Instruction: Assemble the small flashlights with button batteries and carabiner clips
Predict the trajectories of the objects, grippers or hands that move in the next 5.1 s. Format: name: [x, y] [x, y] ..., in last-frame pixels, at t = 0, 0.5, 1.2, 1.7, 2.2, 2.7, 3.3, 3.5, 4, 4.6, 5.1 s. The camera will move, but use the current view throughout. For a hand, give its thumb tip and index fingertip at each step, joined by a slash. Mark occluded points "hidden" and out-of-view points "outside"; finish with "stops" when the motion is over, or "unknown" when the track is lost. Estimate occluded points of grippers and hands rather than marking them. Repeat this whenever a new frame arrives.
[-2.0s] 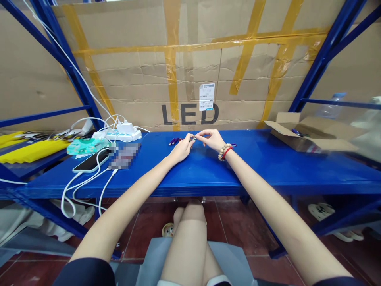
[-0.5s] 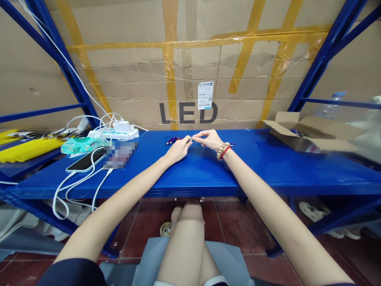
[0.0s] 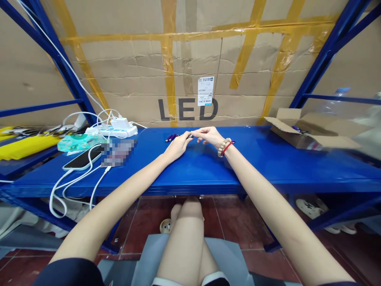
right hand: [190, 133]/[191, 135] [190, 137]/[196, 140] [191, 136]/[195, 139] [189, 135]/[197, 139] [189, 133]/[192, 133] [192, 136]/[195, 134] [192, 136]/[195, 134] [192, 136]/[195, 135] [194, 141]/[196, 141] stops

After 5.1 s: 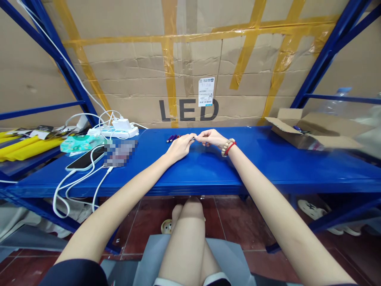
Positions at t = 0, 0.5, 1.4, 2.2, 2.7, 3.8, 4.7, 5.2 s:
left hand: [193, 141]/[198, 138] [193, 140]/[197, 138] [194, 143]/[196, 143] [193, 139]/[195, 140] [194, 141]/[196, 142] [193, 143]/[194, 143] [192, 136]/[193, 135] [191, 136]/[190, 135]
right hand: [193, 140]/[199, 142] [193, 139]/[198, 140] [194, 142]/[197, 141] [193, 140]/[195, 137] [194, 140]/[196, 138] [194, 141]/[196, 141] [203, 129]/[206, 132] [221, 138]/[224, 137]

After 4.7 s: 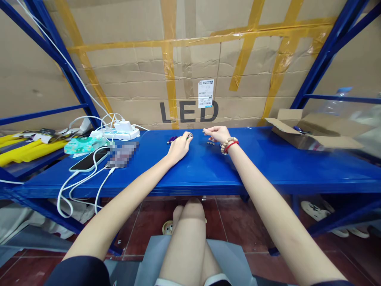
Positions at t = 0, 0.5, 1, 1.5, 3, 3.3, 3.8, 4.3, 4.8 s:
small metal carabiner clip: hidden hidden hidden [214, 134] [196, 132] [194, 133] [194, 136] [194, 136] [196, 141]
left hand: [192, 137]/[193, 136] [191, 138]/[190, 136] [191, 138]/[190, 137] [193, 140]/[193, 139] [192, 138]/[193, 141] [195, 141]/[194, 141] [193, 139]/[193, 143] stops
right hand: [203, 130]/[206, 133] [220, 139]/[224, 138] [217, 142]/[222, 143] [216, 135]/[215, 133] [196, 132]/[194, 133] [196, 135]/[193, 132] [193, 135]/[194, 134] [194, 136]/[194, 136] [194, 142]/[195, 140]

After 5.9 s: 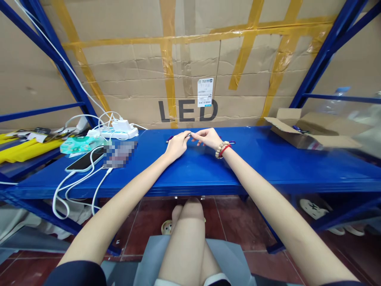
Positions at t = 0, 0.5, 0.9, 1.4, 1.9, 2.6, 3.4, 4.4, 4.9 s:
small green flashlight: [188, 137] [188, 137] [189, 141] [190, 145] [189, 142] [189, 140] stops
small metal carabiner clip: [192, 137] [193, 137] [193, 140] [194, 145] [193, 142] [192, 138] stops
left hand: [188, 137]/[192, 134] [189, 138]/[193, 137] [190, 142]/[194, 142] [191, 146]/[194, 146] [191, 143]/[192, 145] [189, 142]/[191, 141] [189, 138]/[193, 136] stops
right hand: [190, 135]/[192, 139] [191, 135]/[194, 135] [191, 139]/[194, 140] [191, 145]/[195, 145] [191, 142]/[194, 142] [189, 140]/[194, 143] [191, 136]/[193, 134] stops

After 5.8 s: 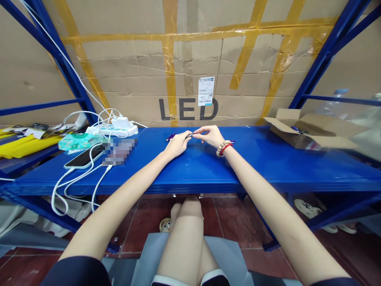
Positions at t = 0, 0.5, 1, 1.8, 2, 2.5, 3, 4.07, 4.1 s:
left hand: [191, 137]/[194, 136] [191, 137]/[194, 136] [191, 141]/[194, 139] [191, 133]/[195, 130] [195, 135]/[197, 137] [196, 140]/[195, 144] [202, 141]/[199, 147] [199, 135]/[200, 139] [199, 134]/[200, 139]

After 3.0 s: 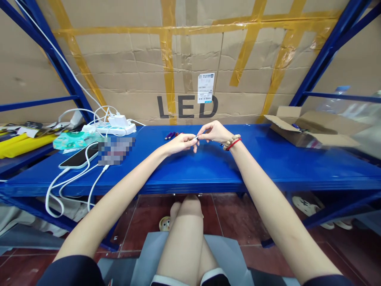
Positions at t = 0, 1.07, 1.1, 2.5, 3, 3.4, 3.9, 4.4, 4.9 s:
small green flashlight: [193, 139] [192, 134] [192, 134] [185, 132] [187, 133] [189, 133] [188, 135] [189, 139] [189, 138]
small metal carabiner clip: [197, 137] [195, 131] [195, 131] [192, 129] [193, 130] [194, 131] [194, 133] [195, 137] [195, 137]
left hand: [202, 139]/[199, 146] [199, 133]/[199, 138] [199, 133]/[199, 137] [190, 132]/[191, 131] [192, 133]/[193, 134] [194, 135]/[196, 136] [193, 136]/[196, 138] [194, 140]/[196, 140] [194, 140]/[195, 139]
right hand: [197, 138]/[197, 138] [195, 131]/[198, 132] [195, 131]/[197, 132] [192, 133]/[193, 129] [192, 132]/[193, 130] [194, 133]/[196, 131] [194, 133]/[196, 133] [193, 138]/[197, 136] [193, 138]/[196, 137]

